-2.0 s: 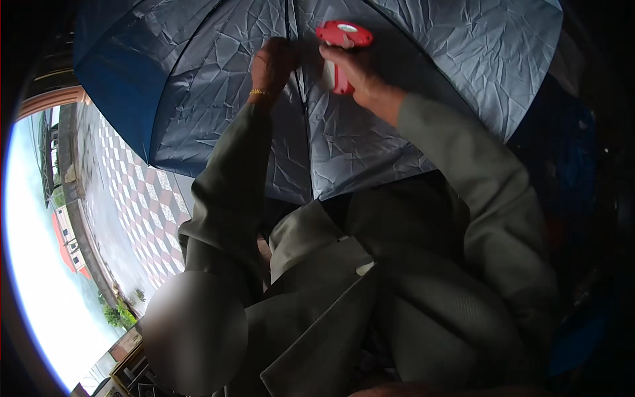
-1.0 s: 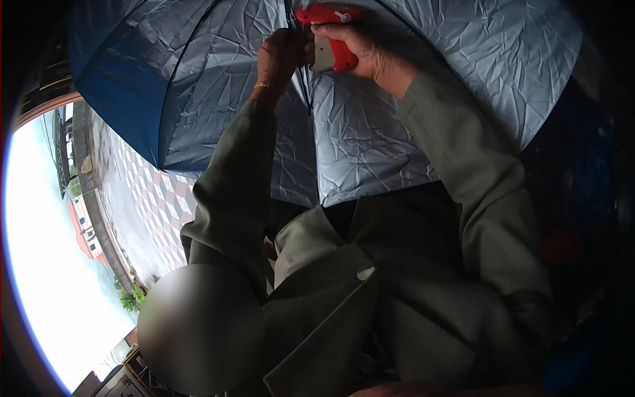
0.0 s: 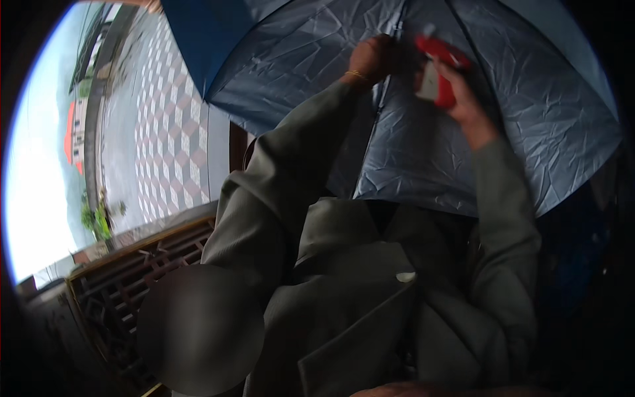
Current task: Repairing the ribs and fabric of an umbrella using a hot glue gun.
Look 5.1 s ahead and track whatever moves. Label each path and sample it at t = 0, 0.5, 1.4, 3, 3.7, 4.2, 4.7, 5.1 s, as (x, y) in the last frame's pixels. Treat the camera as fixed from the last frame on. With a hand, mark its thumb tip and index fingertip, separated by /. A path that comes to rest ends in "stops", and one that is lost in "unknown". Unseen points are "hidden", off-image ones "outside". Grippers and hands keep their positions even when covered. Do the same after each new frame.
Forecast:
red and white handheld gun tool: (442, 69) (468, 155) (460, 151) (498, 140) (563, 135) (477, 142) (401, 142) (397, 142)
blue and silver umbrella: (407, 94) (399, 83) (400, 89) (387, 97) (396, 107) (376, 129) (376, 134) (376, 137)
left hand: (403, 52)/(394, 49) (278, 44)/(249, 27) (289, 52)/(280, 45) (256, 83)/(244, 74) (311, 89)/(304, 84) (371, 118)/(368, 109) (370, 115)/(375, 111) (370, 115)/(374, 113)
right hand: (438, 62)/(425, 58) (463, 147)/(454, 146) (455, 143)/(445, 145) (500, 128)/(488, 123) (564, 120)/(554, 109) (465, 134)/(471, 121) (386, 136)/(387, 131) (383, 139)/(384, 136)

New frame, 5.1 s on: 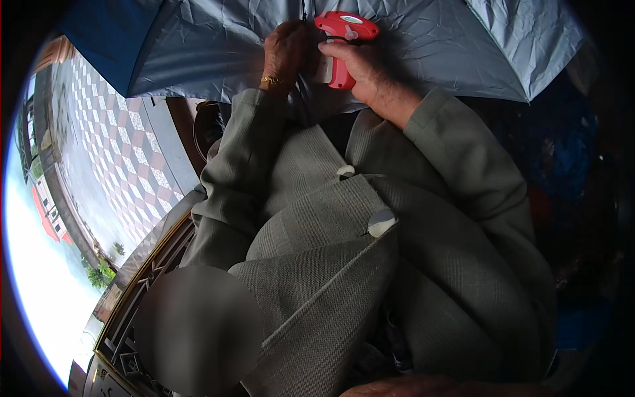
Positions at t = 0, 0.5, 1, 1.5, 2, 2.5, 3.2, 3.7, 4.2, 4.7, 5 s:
red and white handheld gun tool: (341, 44) (341, 42) (340, 43) (341, 44) (340, 43) (339, 38) outside outside outside outside outside
blue and silver umbrella: (317, 50) (317, 49) (315, 52) (316, 51) (316, 52) (315, 49) (315, 7) stops
left hand: (301, 29)/(306, 26) (303, 28)/(308, 26) (301, 28)/(306, 24) (298, 28)/(309, 28) (300, 29)/(307, 27) (305, 30)/(309, 27) outside outside outside stops
right hand: (323, 45)/(324, 42) (325, 43)/(323, 39) (322, 44)/(318, 44) (320, 47)/(318, 47) (319, 47)/(318, 48) (316, 39)/(316, 39) outside outside outside outside outside

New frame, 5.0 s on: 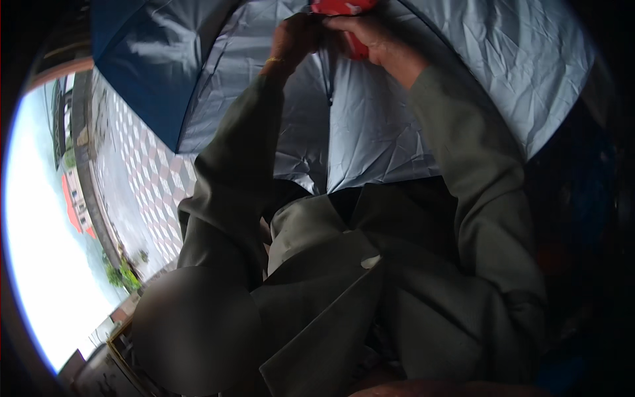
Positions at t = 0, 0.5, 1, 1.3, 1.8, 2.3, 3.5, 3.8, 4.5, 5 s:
red and white handheld gun tool: (347, 17) (380, 69) (424, 99) (509, 35) (388, 113) (345, 115) (344, 121) (343, 116) (355, 72) (343, 26)
blue and silver umbrella: (335, 79) (342, 80) (345, 65) (332, 84) (332, 116) (332, 121) (330, 126) (332, 125) (331, 76) (331, 76)
left hand: (323, 24)/(321, 31) (315, 29)/(302, 29) (230, 90)/(212, 91) (251, 77)/(244, 78) (314, 99)/(316, 104) (310, 98)/(316, 99) (312, 102)/(318, 104) (315, 102)/(319, 104) (307, 71)/(307, 67) (310, 27)/(310, 27)
right hand: (327, 22)/(325, 23) (370, 61)/(363, 65) (411, 95)/(404, 94) (491, 13)/(485, 2) (374, 101)/(361, 99) (327, 119)/(331, 114) (327, 123)/(327, 117) (324, 117)/(325, 113) (333, 72)/(337, 68) (322, 23)/(322, 21)

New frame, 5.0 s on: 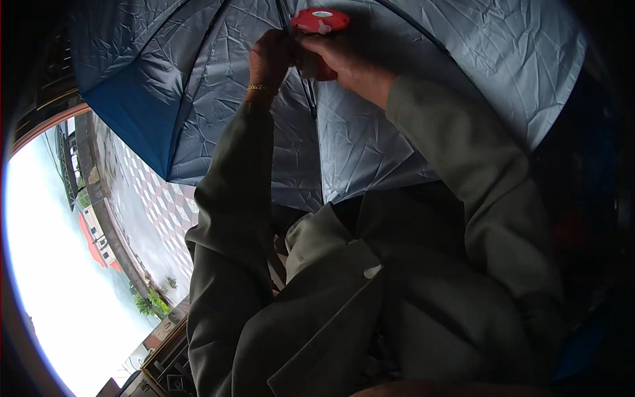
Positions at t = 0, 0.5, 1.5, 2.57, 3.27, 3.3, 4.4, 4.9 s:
red and white handheld gun tool: (319, 36) (324, 35) (368, 88) (478, 42) (341, 129) (340, 130) (339, 125) (349, 105)
blue and silver umbrella: (319, 89) (319, 93) (320, 101) (320, 125) (329, 139) (328, 140) (325, 135) (306, 92)
left hand: (288, 43)/(288, 43) (292, 39)/(289, 43) (264, 54)/(257, 55) (298, 113)/(297, 112) (307, 115)/(312, 122) (306, 115)/(311, 122) (309, 117)/(312, 119) (294, 106)/(294, 111)
right hand: (298, 38)/(297, 35) (304, 34)/(303, 28) (358, 84)/(353, 89) (442, 28)/(440, 8) (325, 137)/(327, 133) (324, 138)/(327, 134) (321, 130)/(322, 129) (328, 108)/(330, 103)

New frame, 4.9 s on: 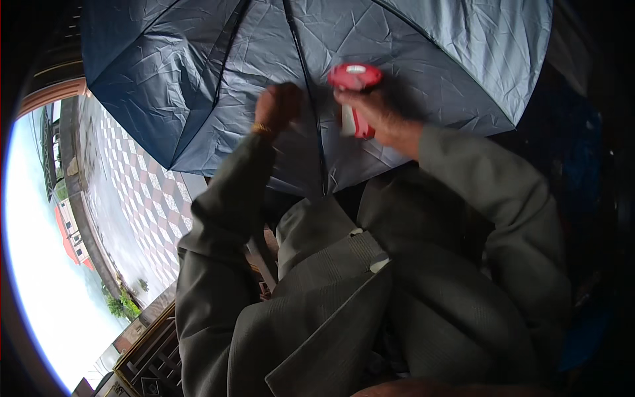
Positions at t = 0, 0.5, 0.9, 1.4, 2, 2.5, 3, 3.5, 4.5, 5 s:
red and white handheld gun tool: (355, 93) (318, 30) (325, 28) (330, 25) (326, 31) (322, 30) (329, 26) (327, 24) (423, 78) (520, 4)
blue and silver umbrella: (313, 81) (314, 82) (315, 85) (319, 84) (315, 87) (317, 87) (317, 85) (319, 80) (327, 87) (329, 98)
left hand: (300, 92)/(298, 98) (297, 37)/(289, 36) (296, 35)/(288, 36) (303, 38)/(295, 40) (296, 38)/(289, 36) (297, 35)/(291, 34) (298, 32)/(294, 37) (302, 34)/(296, 38) (223, 98)/(208, 99) (285, 88)/(277, 84)
right hand: (337, 93)/(337, 91) (301, 32)/(301, 30) (307, 27)/(303, 27) (312, 25)/(305, 27) (313, 30)/(307, 28) (302, 30)/(300, 28) (315, 22)/(308, 24) (309, 28)/(308, 22) (411, 77)/(403, 73) outside

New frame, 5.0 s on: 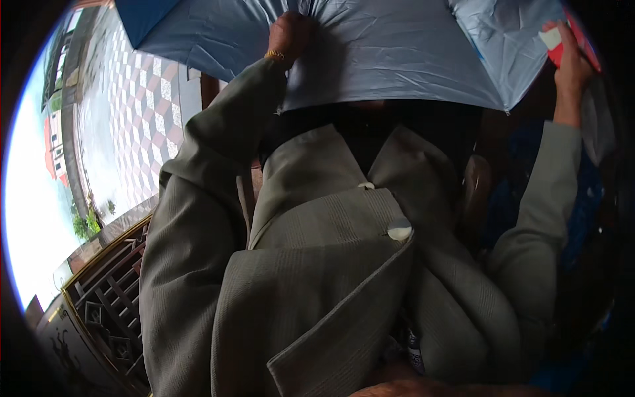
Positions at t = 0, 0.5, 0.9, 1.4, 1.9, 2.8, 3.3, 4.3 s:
red and white handheld gun tool: (570, 44) (470, 41) (368, 68) (362, 67) (363, 68) (376, 72) outside outside
blue and silver umbrella: (357, 48) (344, 68) (340, 69) (340, 69) (341, 70) (353, 29) (348, 32) (347, 35)
left hand: (314, 28)/(306, 23) (331, 42)/(334, 48) (330, 42)/(332, 50) (328, 43)/(331, 49) (331, 45)/(334, 51) (333, 58)/(331, 56) outside outside

